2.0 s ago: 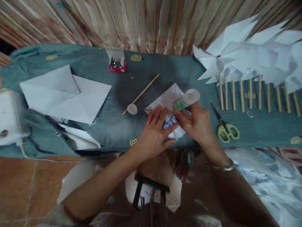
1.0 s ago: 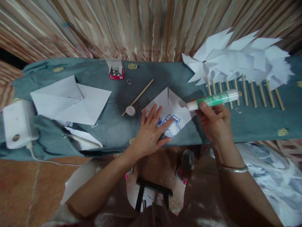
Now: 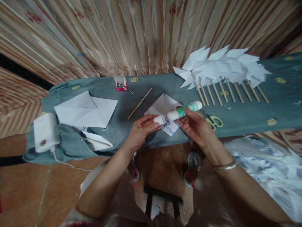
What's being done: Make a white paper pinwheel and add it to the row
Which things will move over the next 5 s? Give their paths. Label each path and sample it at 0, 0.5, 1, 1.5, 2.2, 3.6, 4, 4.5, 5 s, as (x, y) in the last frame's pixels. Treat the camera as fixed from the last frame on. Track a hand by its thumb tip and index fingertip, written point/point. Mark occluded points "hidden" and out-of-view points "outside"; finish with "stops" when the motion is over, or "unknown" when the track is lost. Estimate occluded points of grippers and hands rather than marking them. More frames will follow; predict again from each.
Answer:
green and white glue stick: (184, 110) (182, 113) (175, 113) (155, 110) (130, 102) stops
white glue stick cap: (159, 120) (161, 120) (158, 120) (140, 119) (121, 109) stops
white pinwheel paper with blue print: (165, 112) (165, 112) (165, 112) (167, 112) (168, 114) (169, 113) (170, 113) (171, 119) (169, 116)
left hand: (162, 124)/(159, 118) (164, 125)/(160, 118) (162, 126)/(156, 119) (149, 118)/(146, 113) (125, 110)/(123, 104) (162, 130)/(164, 128) (162, 128)/(164, 126) (166, 136)/(168, 135) (166, 133)/(169, 129)
right hand: (185, 108)/(180, 110) (180, 112)/(181, 113) (170, 114)/(170, 116) (158, 116)/(159, 113) (178, 126)/(174, 120) (180, 129)/(175, 122) (184, 130)/(178, 123) (178, 136)/(174, 130) (172, 128)/(172, 131)

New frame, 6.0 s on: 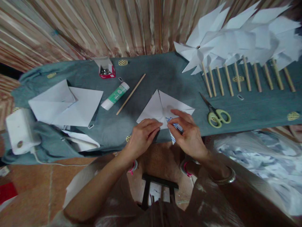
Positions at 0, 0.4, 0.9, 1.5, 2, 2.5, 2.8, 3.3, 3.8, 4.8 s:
left hand: (159, 128)/(164, 125) (158, 128)/(163, 124) (158, 128)/(163, 124) (160, 130)/(164, 124) (161, 130)/(164, 126) (149, 122)/(153, 120) (159, 132)/(164, 126) (166, 134)/(167, 133) (168, 139)/(169, 137) (170, 139)/(175, 135)
right hand: (170, 125)/(168, 126) (170, 125)/(168, 125) (173, 124)/(163, 117) (171, 126)/(159, 117) (172, 126)/(160, 119) (183, 120)/(176, 108) (181, 124)/(173, 114) (192, 125)/(179, 116) (182, 129)/(180, 129) (170, 122)/(170, 123)

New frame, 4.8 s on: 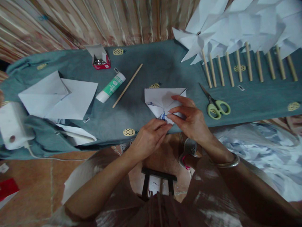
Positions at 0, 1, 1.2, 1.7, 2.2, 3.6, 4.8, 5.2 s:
left hand: (167, 131)/(173, 127) (165, 130)/(171, 124) (165, 130)/(171, 124) (165, 129)/(171, 125) (165, 130)/(171, 126) (167, 131)/(170, 128) (148, 111)/(153, 110) (149, 112)/(159, 105)
right hand: (168, 115)/(168, 115) (170, 112)/(169, 114) (170, 112)/(169, 114) (170, 113)/(170, 113) (171, 114)/(168, 114) (175, 113)/(165, 110) (183, 100)/(181, 93) (191, 107)/(183, 103)

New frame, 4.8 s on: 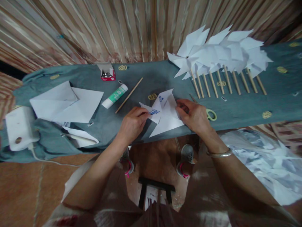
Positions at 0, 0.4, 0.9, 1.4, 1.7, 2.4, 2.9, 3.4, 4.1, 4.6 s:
left hand: (147, 117)/(151, 116) (148, 117)/(157, 112) (167, 130)/(168, 128) (164, 131)/(166, 130) (160, 134)/(163, 133) (152, 128)/(154, 126) (159, 135)/(162, 131) (159, 134)/(160, 132) (158, 133)/(161, 127) (158, 134)/(161, 130)
right hand: (177, 108)/(175, 102) (184, 114)/(177, 111) (184, 117)/(175, 114) (186, 126)/(174, 119) (182, 128)/(171, 119) (174, 117)/(176, 104) (179, 128)/(167, 124) (173, 131)/(167, 129) (166, 123)/(165, 125) (165, 122)/(165, 125)

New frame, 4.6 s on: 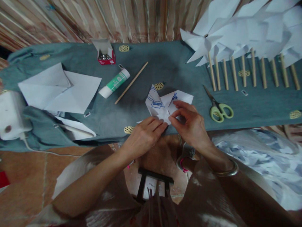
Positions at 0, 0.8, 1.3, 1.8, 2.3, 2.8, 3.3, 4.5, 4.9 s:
left hand: (162, 130)/(166, 125) (162, 131)/(167, 126) (162, 131)/(167, 126) (162, 130)/(166, 126) (163, 130)/(166, 126) (164, 130)/(166, 126) (163, 130)/(165, 126) (150, 116)/(155, 113) (171, 133)/(170, 128)
right hand: (171, 117)/(171, 120) (171, 118)/(168, 114) (171, 119)/(165, 114) (171, 122)/(160, 112) (172, 120)/(160, 109) (174, 122)/(162, 109) (170, 121)/(161, 110) (190, 110)/(188, 104) (188, 114)/(188, 105)

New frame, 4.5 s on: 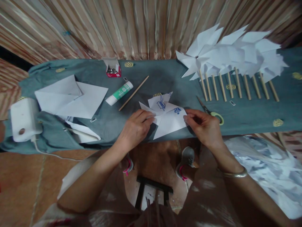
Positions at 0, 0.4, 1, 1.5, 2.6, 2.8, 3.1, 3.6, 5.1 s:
white pinwheel paper with blue print: (163, 116) (163, 116) (165, 115) (169, 119) stops
left hand: (150, 122)/(155, 120) (169, 138)/(168, 133) (166, 135)/(167, 133) (167, 139)/(168, 138) (170, 140)/(172, 137) (170, 139)/(172, 136) (170, 139)/(172, 136) (169, 140)/(172, 136) (169, 137)/(172, 131)
right hand: (185, 117)/(184, 112) (183, 121)/(184, 113) (191, 124)/(183, 119) (179, 127)/(178, 127) (175, 123)/(174, 125) (174, 124)/(175, 125) (174, 124)/(175, 125) (175, 126)/(166, 122) (187, 119)/(177, 110)

